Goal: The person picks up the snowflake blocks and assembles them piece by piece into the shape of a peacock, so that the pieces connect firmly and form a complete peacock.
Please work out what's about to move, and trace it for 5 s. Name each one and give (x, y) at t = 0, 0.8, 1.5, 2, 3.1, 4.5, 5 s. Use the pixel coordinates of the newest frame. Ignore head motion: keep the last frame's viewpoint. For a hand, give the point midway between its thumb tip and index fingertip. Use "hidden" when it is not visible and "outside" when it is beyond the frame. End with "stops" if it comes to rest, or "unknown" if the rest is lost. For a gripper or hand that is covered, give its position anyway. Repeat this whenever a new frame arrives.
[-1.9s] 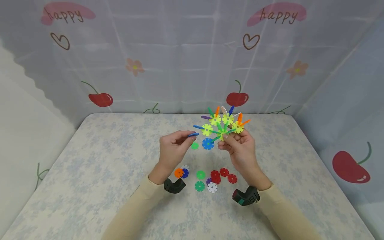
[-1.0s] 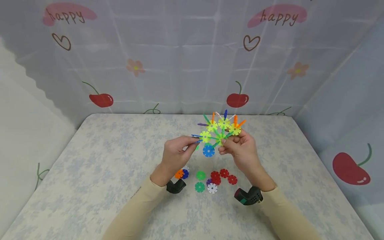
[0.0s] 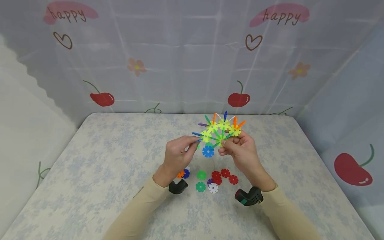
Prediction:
multicolored snowflake block fan assembly: (220, 132) (221, 132) (219, 131) (214, 134) (210, 136) (221, 133) (225, 136)
blue snowflake disc: (199, 141) (200, 141) (199, 136) (195, 132) (195, 139) (194, 137) (198, 139)

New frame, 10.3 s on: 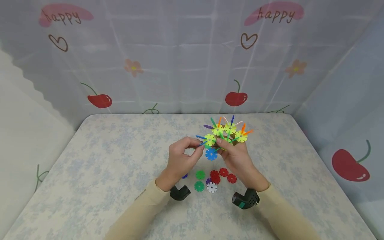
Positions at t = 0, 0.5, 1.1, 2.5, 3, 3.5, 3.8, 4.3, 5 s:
multicolored snowflake block fan assembly: (224, 136) (230, 134) (227, 136) (221, 141) (220, 142) (224, 139) (220, 136) (233, 129) (234, 129)
blue snowflake disc: (202, 144) (211, 143) (209, 148) (207, 159) (208, 161) (205, 149) (200, 143) (211, 128) (210, 128)
orange snowflake disc: hidden (179, 173) (173, 176) (205, 147) (205, 148) (208, 136) (202, 133) (218, 119) (217, 120)
white snowflake disc: hidden hidden (186, 171) (186, 171) (186, 171) (186, 171) (186, 171) (188, 170) (201, 142)
left hand: (203, 145) (192, 163) (186, 172) (203, 147) (204, 149) (208, 143) (203, 139) (188, 167) (204, 146)
right hand: (220, 133) (227, 135) (223, 134) (215, 140) (215, 143) (219, 136) (217, 136) (228, 128) (231, 124)

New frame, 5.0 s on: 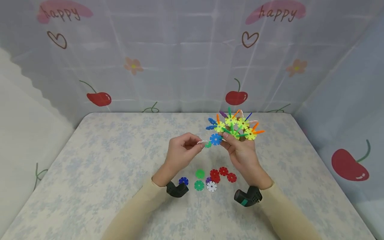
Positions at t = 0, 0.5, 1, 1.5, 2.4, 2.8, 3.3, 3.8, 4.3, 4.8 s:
multicolored snowflake block fan assembly: (235, 128) (234, 129) (233, 129) (233, 129) (228, 132) stops
blue snowflake disc: (211, 127) (209, 129) (208, 130) (208, 131) (204, 135) (203, 133) (206, 130) (206, 132) stops
orange snowflake disc: (218, 119) (216, 119) (215, 121) (215, 121) (210, 125) stops
light green snowflake disc: hidden hidden hidden hidden hidden hidden (196, 145) (189, 151) (204, 141) (205, 142)
left hand: (205, 145) (205, 147) (206, 148) (205, 148) (205, 150) (204, 145) (199, 153) (192, 148) (203, 142) (204, 142)
right hand: (232, 123) (232, 124) (231, 124) (230, 124) (224, 129) (223, 129) (225, 127) stops

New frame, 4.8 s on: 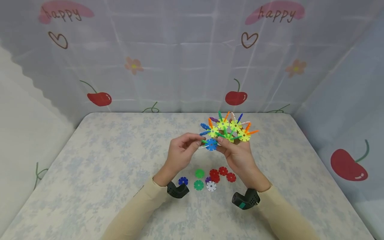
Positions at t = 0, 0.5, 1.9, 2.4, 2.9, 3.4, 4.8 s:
multicolored snowflake block fan assembly: (228, 131) (225, 135) (231, 133) (221, 134) (206, 133) (202, 141) (191, 146)
blue snowflake disc: (205, 133) (203, 132) (206, 130) (198, 129) (189, 128) hidden hidden
orange snowflake disc: (211, 123) (211, 124) (215, 122) (207, 121) (197, 121) (193, 132) (180, 139)
white snowflake disc: (204, 147) (198, 146) (202, 144) (192, 141) (184, 135) (181, 144) hidden
light green snowflake disc: (205, 142) (201, 142) (203, 138) (194, 136) (186, 131) (184, 141) hidden
left hand: (203, 141) (212, 145) (210, 143) (207, 140) (193, 139) (188, 147) (182, 152)
right hand: (227, 126) (225, 131) (228, 129) (221, 134) (223, 133) (215, 141) (212, 145)

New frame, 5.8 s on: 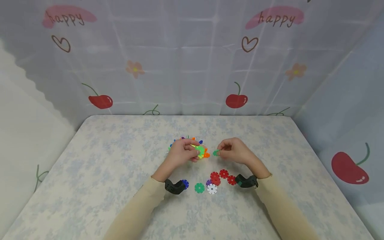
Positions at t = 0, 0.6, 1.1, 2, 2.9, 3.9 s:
dark green snowflake disc: (217, 153) (209, 147) (198, 146) (200, 154) (203, 157) (190, 149)
red snowflake disc: (215, 181) (215, 181) (215, 181) (212, 148) (212, 148) (200, 151)
left hand: (202, 152) (202, 145) (198, 139) (201, 147) (202, 150) (198, 142)
right hand: (219, 154) (212, 150) (209, 159) (211, 152) (210, 151) (216, 171)

